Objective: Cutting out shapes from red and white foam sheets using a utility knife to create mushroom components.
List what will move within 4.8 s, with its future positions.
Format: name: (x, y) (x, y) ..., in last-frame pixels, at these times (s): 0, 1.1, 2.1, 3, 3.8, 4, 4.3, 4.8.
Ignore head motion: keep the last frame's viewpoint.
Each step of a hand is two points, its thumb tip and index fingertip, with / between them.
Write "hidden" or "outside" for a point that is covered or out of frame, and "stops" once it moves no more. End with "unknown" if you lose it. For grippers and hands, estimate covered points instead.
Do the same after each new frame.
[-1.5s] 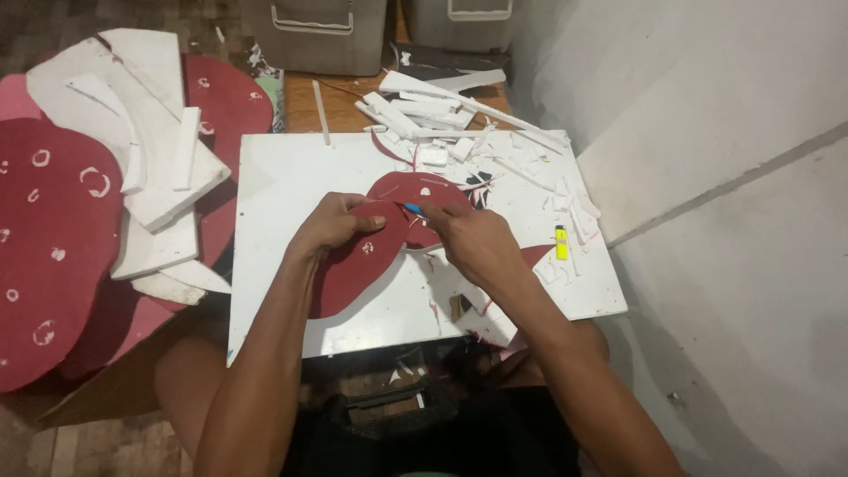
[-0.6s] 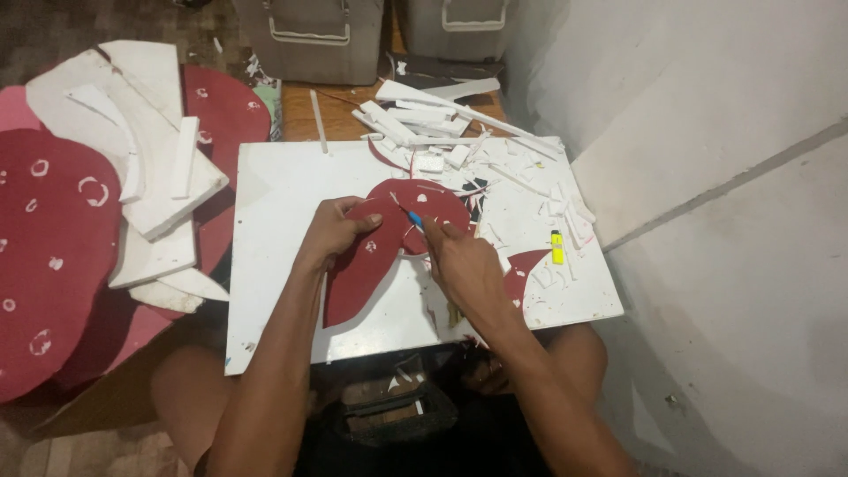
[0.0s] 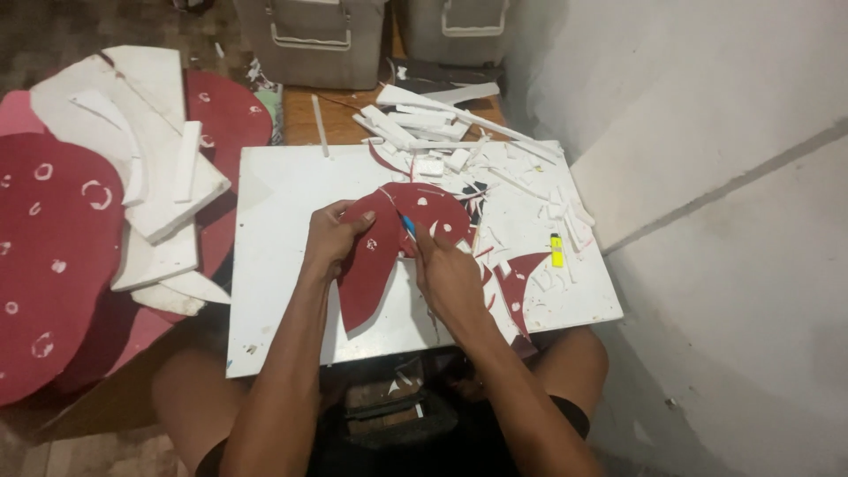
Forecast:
red foam cutout piece: (368, 254) (386, 255) (397, 249) (383, 240) (382, 240) stops
blue utility knife: (409, 227) (428, 170) (425, 195) (411, 204) (403, 204) (400, 204) (402, 209) (413, 224)
left hand: (370, 217)/(367, 209) (381, 225)/(375, 214) (349, 189)/(352, 201) (374, 210)/(369, 206) (372, 211)/(368, 206) (369, 206)/(364, 203) stops
right hand: (417, 249)/(417, 228) (411, 187)/(417, 189) (408, 226)/(418, 212) (424, 218)/(418, 209) (413, 223)/(411, 206) (409, 223)/(408, 204) (405, 228)/(406, 207) (429, 248)/(420, 222)

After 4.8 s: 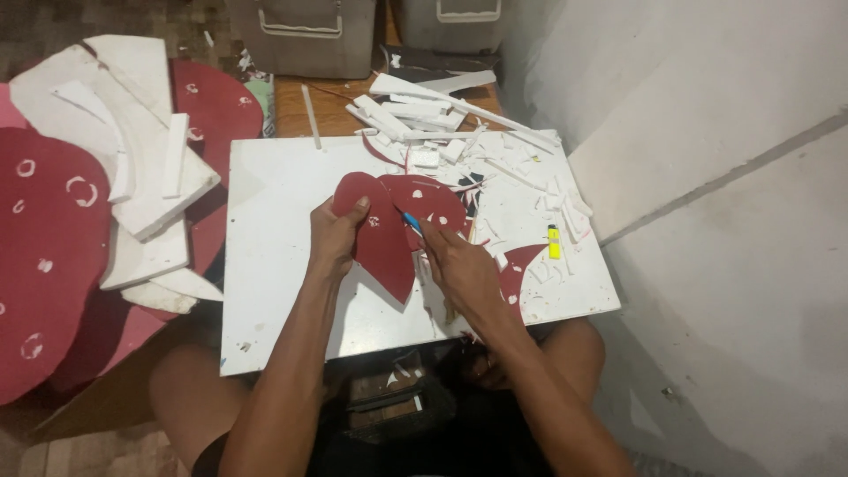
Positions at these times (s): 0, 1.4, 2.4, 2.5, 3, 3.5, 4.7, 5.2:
red foam cutout piece: (376, 233) (369, 219) (360, 224) (357, 224) (350, 217) (340, 211) (319, 190) (385, 220)
blue utility knife: (412, 223) (406, 210) (398, 224) (392, 221) (390, 229) (389, 239) (452, 266) (475, 180)
left hand: (366, 200)/(361, 197) (357, 189)/(350, 183) (363, 215)/(341, 199) (363, 214)/(341, 198) (357, 212)/(334, 200) (350, 207)/(325, 193) (298, 188)/(292, 181) (329, 217)/(331, 211)
right hand: (428, 246)/(419, 220) (414, 227)/(417, 223) (404, 241)/(404, 232) (395, 240)/(398, 231) (394, 250)/(397, 247) (397, 260)/(397, 243) (446, 286)/(450, 279) (440, 191)/(458, 188)

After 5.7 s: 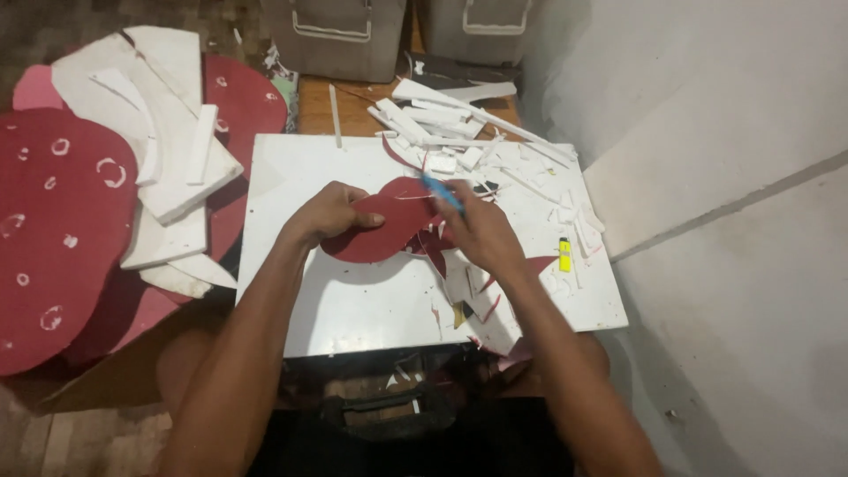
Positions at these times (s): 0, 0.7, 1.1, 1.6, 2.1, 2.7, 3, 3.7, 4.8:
red foam cutout piece: (380, 223) (379, 229) (374, 236) (373, 236) (362, 236) (370, 239) (371, 239) (373, 242) (375, 234)
blue utility knife: (444, 193) (426, 212) (419, 214) (428, 219) (470, 232) (418, 214) (417, 208) (417, 217) (421, 223)
right hand: (434, 202)/(440, 189) (443, 222)/(438, 213) (434, 227)/(427, 214) (449, 233)/(439, 224) (486, 247)/(484, 234) (436, 232)/(430, 224) (436, 220)/(424, 207) (432, 244)/(424, 221) (431, 243)/(430, 224)

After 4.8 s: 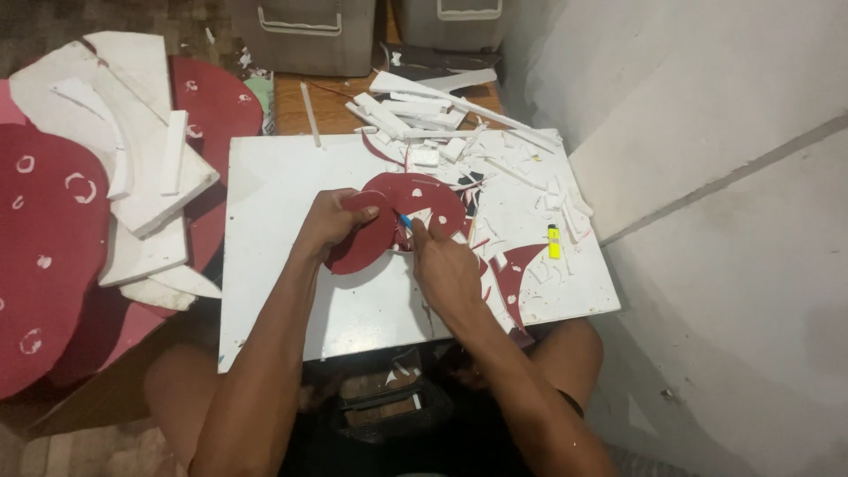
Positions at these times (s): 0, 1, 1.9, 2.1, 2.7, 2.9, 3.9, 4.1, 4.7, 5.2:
red foam cutout piece: (362, 235) (359, 234) (360, 234) (360, 232) (360, 234) (362, 234) (387, 223) (380, 217) (358, 224) (353, 224)
blue utility knife: (407, 221) (397, 208) (397, 213) (394, 212) (399, 223) (404, 231) (445, 209) (433, 222) (398, 198) (388, 195)
left hand: (374, 213)/(372, 205) (363, 210)/(363, 205) (362, 210)/(365, 205) (364, 205)/(366, 202) (362, 208)/(363, 204) (361, 208)/(363, 204) (341, 222)/(344, 221) (342, 220)/(352, 221) (343, 187)/(350, 194) (345, 189)/(352, 193)
right hand: (417, 241)/(415, 222) (407, 227)/(405, 211) (407, 229)/(408, 228) (406, 231)/(404, 222) (409, 243)/(408, 231) (412, 248)/(417, 244) (419, 223)/(430, 223) (415, 220)/(420, 224) (403, 215)/(398, 195) (402, 210)/(396, 196)

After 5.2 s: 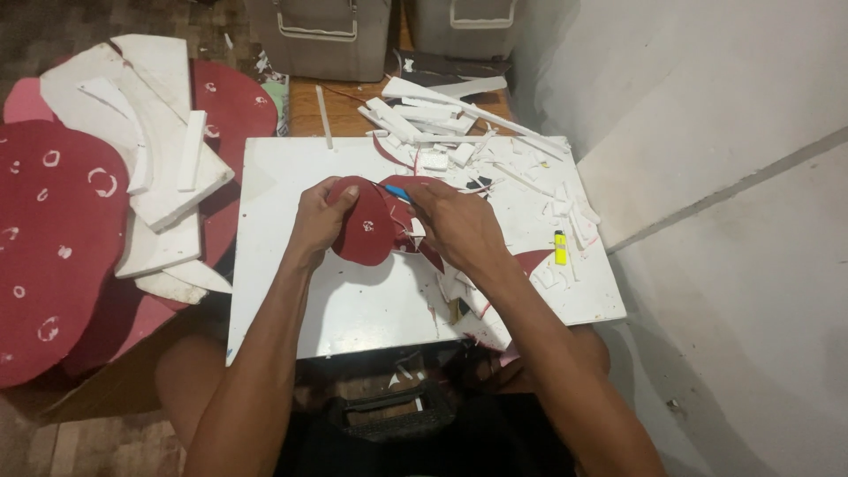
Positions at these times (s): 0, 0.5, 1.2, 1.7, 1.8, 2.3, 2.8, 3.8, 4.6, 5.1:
red foam cutout piece: (363, 221) (361, 219) (357, 214) (355, 212) (352, 213) (354, 213) (357, 217) (353, 214) (363, 239) (362, 241)
blue utility knife: (398, 192) (395, 197) (391, 204) (392, 213) (392, 216) (415, 229) (399, 216) (416, 236) (407, 197) (399, 203)
left hand: (356, 186)/(362, 190) (351, 185)/(358, 188) (346, 177)/(352, 181) (343, 176)/(349, 180) (344, 177)/(349, 181) (342, 176)/(350, 179) (342, 184)/(348, 187) (338, 179)/(345, 180) (370, 217)/(362, 203) (373, 218)/(362, 204)
right hand: (412, 207)/(406, 194) (410, 214)/(407, 211) (396, 218)/(404, 230) (404, 231)/(408, 233) (406, 233)/(408, 235) (428, 249)/(428, 236) (412, 233)/(409, 222) (429, 253)/(427, 241) (423, 211)/(424, 209) (417, 214)/(415, 213)

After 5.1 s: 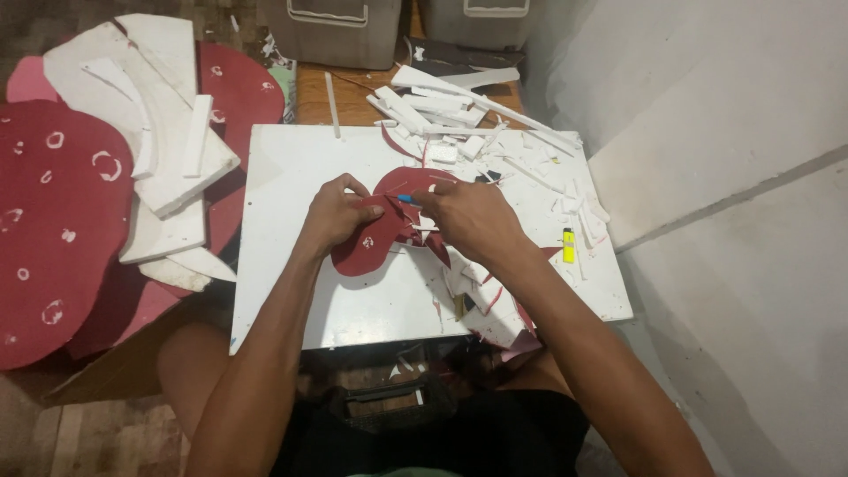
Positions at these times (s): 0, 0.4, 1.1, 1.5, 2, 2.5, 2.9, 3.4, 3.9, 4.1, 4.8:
red foam cutout piece: (367, 236) (364, 237) (362, 235) (365, 216) (372, 198) (368, 213) stops
blue utility knife: (407, 199) (401, 203) (405, 209) (437, 211) (511, 210) (401, 183) (405, 175) (403, 177) (410, 185) (405, 182) (406, 192)
left hand: (378, 213)/(368, 198) (375, 214)/(365, 198) (375, 212)/(365, 197) (355, 193)/(345, 172) (344, 207)/(334, 180) (353, 189)/(357, 174) stops
right hand: (425, 210)/(423, 208) (420, 219)/(417, 216) (427, 228)/(416, 213) (452, 236)/(455, 227) (508, 225)/(515, 212) (415, 201)/(403, 183) (425, 196)/(412, 179) (417, 195)/(410, 180) (429, 201)/(420, 184) (425, 198)/(417, 183) (416, 212)/(416, 197)

